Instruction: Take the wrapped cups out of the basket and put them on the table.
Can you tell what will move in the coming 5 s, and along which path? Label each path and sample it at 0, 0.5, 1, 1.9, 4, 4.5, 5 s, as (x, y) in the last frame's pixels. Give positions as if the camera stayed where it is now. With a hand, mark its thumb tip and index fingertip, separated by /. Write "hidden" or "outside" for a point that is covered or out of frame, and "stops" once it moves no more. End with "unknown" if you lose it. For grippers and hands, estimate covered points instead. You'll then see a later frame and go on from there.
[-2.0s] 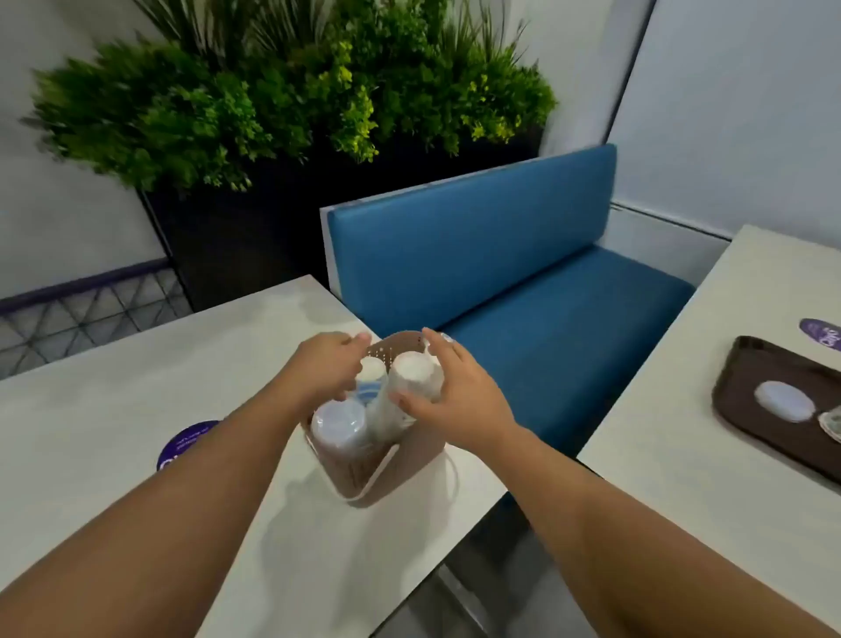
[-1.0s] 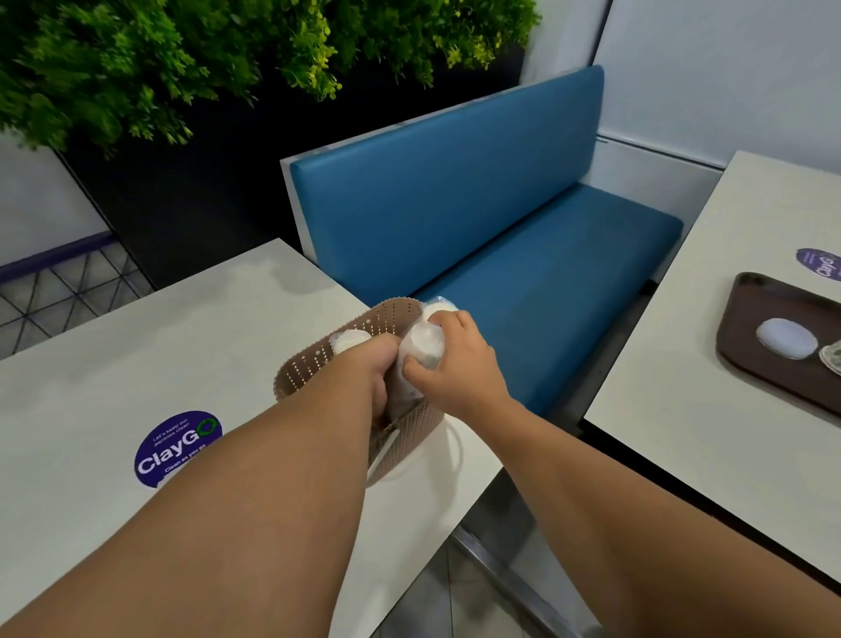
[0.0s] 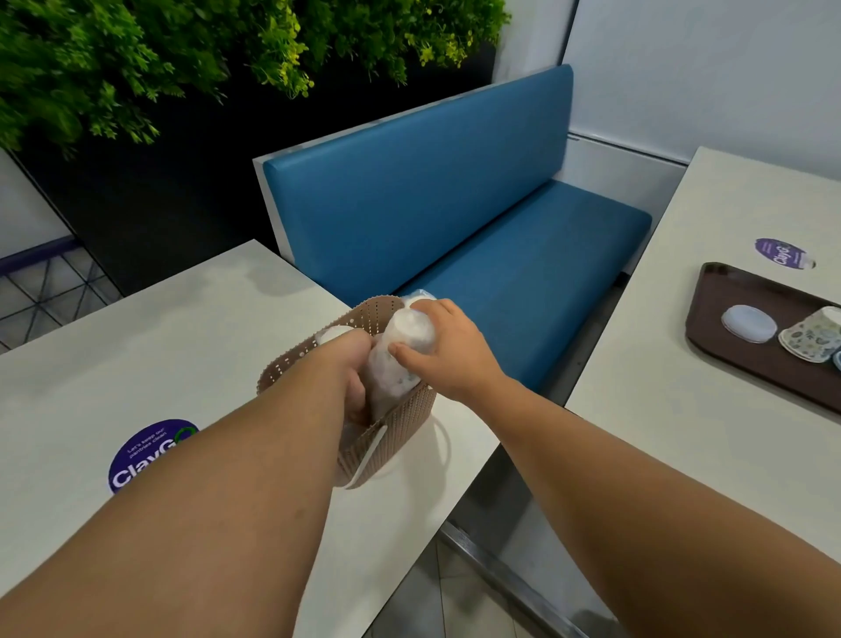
wrapped stack of floral paper cups: (396, 359) (402, 332) (411, 260) outside hidden hidden hidden
tall stack of white paper cups: (419, 300) (419, 300) (419, 300) hidden (414, 330) (419, 337) (425, 321)
clear plastic wrapper with barcode: (419, 297) (419, 297) (419, 297) hidden (414, 324) (419, 332) (421, 321)
left hand: (385, 352)/(403, 373) (390, 320)/(395, 340) (380, 258)/(412, 269) outside (395, 339)/(411, 337) (411, 335)/(427, 353) (410, 323)/(434, 340)
right hand: (392, 342)/(408, 303) (401, 297)/(426, 259) (407, 242)/(416, 245) outside (397, 327)/(403, 299) (415, 327)/(418, 307) (408, 297)/(428, 265)

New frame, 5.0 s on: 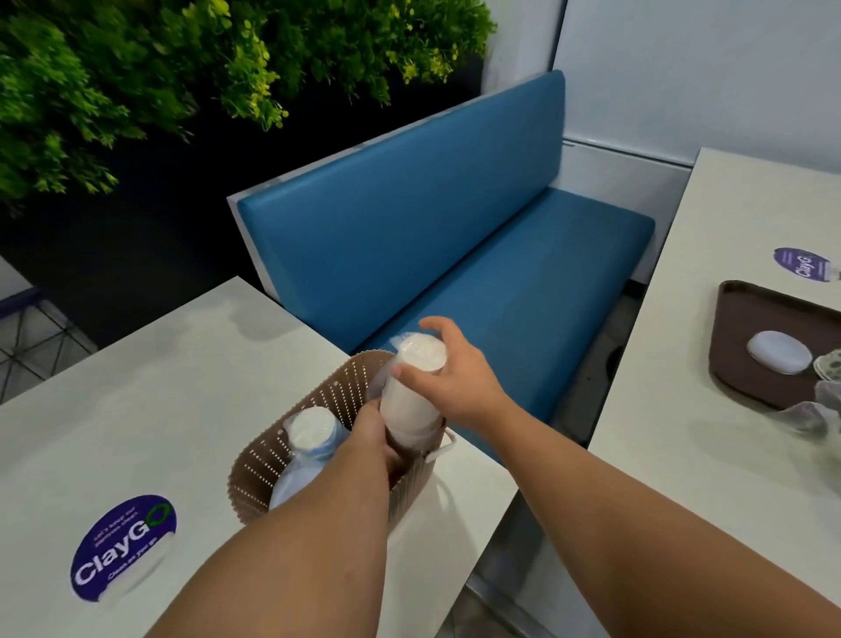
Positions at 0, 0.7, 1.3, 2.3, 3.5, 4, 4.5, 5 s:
tall stack of white paper cups: (414, 392) (533, 272) outside outside outside stops
wrapped stack of blue-striped cups: (315, 438) (315, 438) (315, 438) (315, 438) (315, 438) (340, 443) (375, 438) (383, 446)
clear plastic wrapper with barcode: (410, 392) (518, 275) outside outside outside stops
left hand: (401, 381)/(429, 397) (475, 291)/(497, 322) outside outside (725, 543)/(692, 508) (296, 401)/(275, 430) (350, 383)/(340, 404) (383, 395)/(368, 439)
right hand: (393, 365)/(416, 321) (530, 314)/(523, 243) outside outside (736, 554)/(715, 514) (360, 438)/(351, 387) (387, 412)/(383, 391) (400, 418)/(395, 392)

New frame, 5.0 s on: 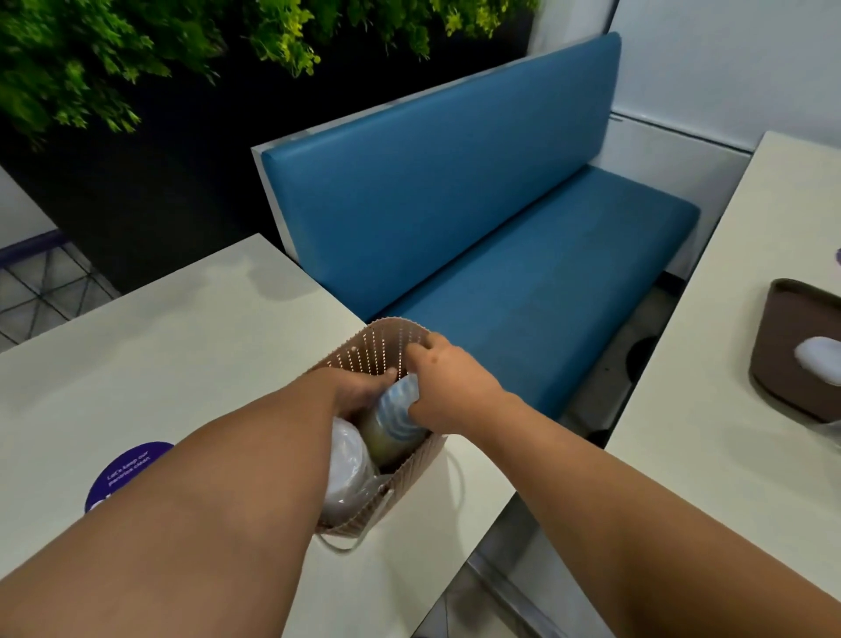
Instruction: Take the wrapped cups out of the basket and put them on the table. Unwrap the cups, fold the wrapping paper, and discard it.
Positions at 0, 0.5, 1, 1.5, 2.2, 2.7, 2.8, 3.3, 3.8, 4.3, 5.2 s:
wrapped stack of blue-striped cups: (394, 418) (428, 314) (767, 317) outside outside outside outside outside stops
stack of translucent plastic cups: (346, 471) (346, 471) (346, 471) (346, 471) (346, 471) (346, 471) (346, 471) (346, 471) (346, 471) (334, 470) (373, 423)
clear plastic wrapper with yellow label: (346, 471) (346, 471) (346, 471) (346, 471) (346, 471) (346, 471) (346, 471) (346, 471) (346, 471) (334, 470) (373, 423)
left hand: (398, 367)/(379, 409) (412, 274)/(424, 333) (744, 346)/(704, 334) outside outside outside outside outside (355, 383)/(350, 380) (328, 424)/(326, 433) (386, 377)/(382, 423)
right hand: (415, 392)/(412, 365) (443, 271)/(457, 227) (747, 329)/(671, 287) outside outside outside outside outside (465, 441)/(456, 387) (330, 484)/(346, 420) (366, 410)/(377, 344)

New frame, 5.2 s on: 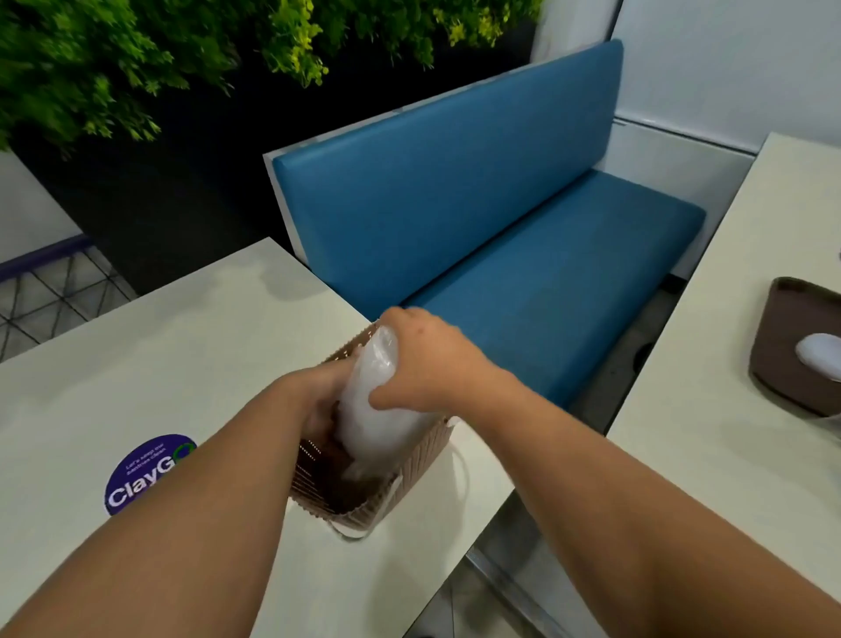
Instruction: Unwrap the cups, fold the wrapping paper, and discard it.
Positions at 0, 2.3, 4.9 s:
stack of translucent plastic cups: (377, 410) outside (833, 387)
clear plastic wrapper with yellow label: (377, 410) outside outside
left hand: (389, 369)/(386, 413) (834, 357)/(839, 383) outside
right hand: (370, 397)/(381, 336) outside (761, 411)/(782, 405)

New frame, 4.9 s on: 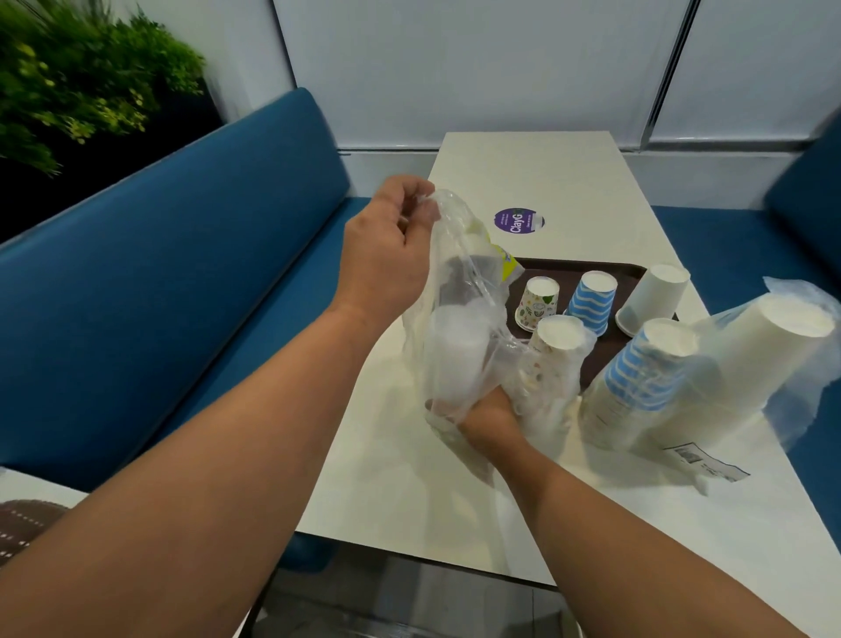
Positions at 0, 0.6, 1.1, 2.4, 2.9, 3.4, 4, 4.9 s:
clear plastic wrapper with yellow label: (460, 309) (448, 310) (472, 310) (633, 632) outside outside outside outside
left hand: (430, 200)/(432, 197) (401, 144)/(398, 147) (409, 106)/(405, 116) (559, 344)/(572, 394) (579, 530)/(508, 541) outside/(503, 609) outside/(368, 536) outside
right hand: (425, 401)/(455, 379) (441, 416)/(466, 367) (514, 430)/(492, 422) (772, 498)/(710, 428) (723, 396)/(644, 375) (539, 438)/(475, 468) (356, 538)/(356, 559) (201, 613)/(206, 605)

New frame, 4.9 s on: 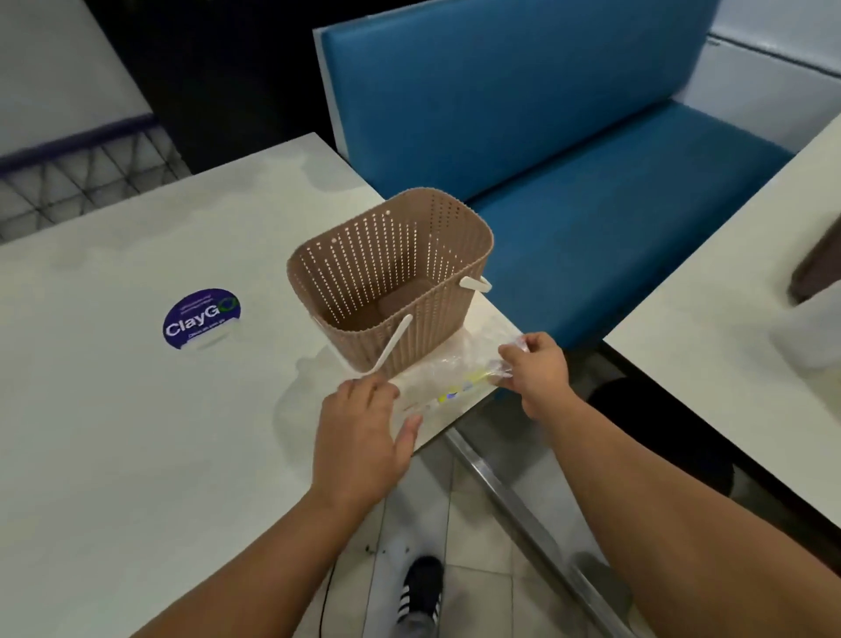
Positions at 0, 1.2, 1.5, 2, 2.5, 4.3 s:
clear plastic wrapper with yellow label: (453, 375) (399, 369) (395, 371) (420, 349) (420, 349) hidden
left hand: (417, 414)/(398, 396) (376, 408)/(393, 392) (369, 401)/(390, 372) (434, 366)/(442, 348) outside unknown
right hand: (501, 349)/(511, 346) (434, 360)/(431, 335) (419, 369)/(419, 333) (434, 339)/(433, 312) outside outside

